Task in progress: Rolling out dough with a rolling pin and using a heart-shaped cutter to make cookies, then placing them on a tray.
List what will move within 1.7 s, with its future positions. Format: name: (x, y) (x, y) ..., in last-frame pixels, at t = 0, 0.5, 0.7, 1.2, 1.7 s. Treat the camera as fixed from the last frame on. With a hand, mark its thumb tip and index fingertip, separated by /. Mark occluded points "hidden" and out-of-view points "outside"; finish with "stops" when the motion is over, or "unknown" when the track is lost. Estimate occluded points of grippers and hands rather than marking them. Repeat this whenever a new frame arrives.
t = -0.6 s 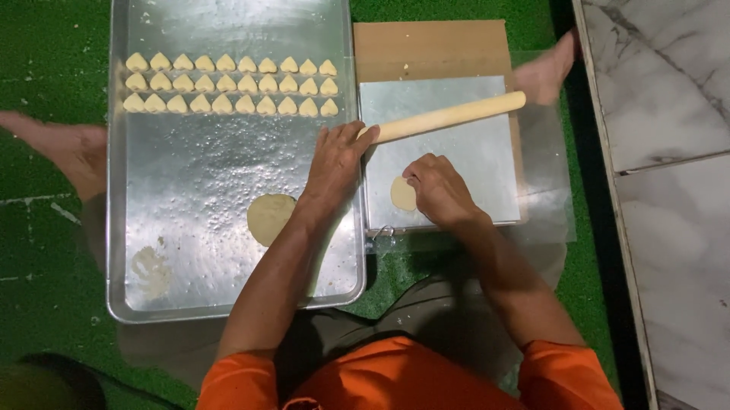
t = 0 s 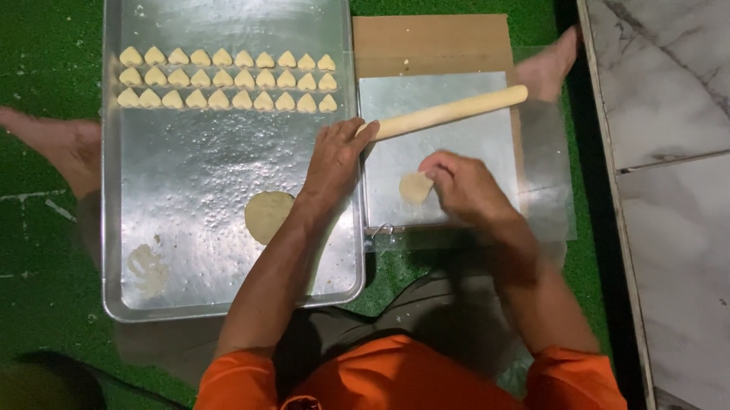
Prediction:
wooden rolling pin: (439, 114) (441, 114) (456, 135) (447, 164) (450, 174)
left hand: (365, 149)/(381, 127) (368, 146)/(375, 121) (369, 155)/(382, 135) (369, 170)/(380, 149) (370, 182)/(377, 159)
right hand: (429, 175)/(420, 174) (429, 187)/(429, 181) (451, 151)/(462, 119) (450, 174)/(453, 150) (445, 197)/(459, 159)

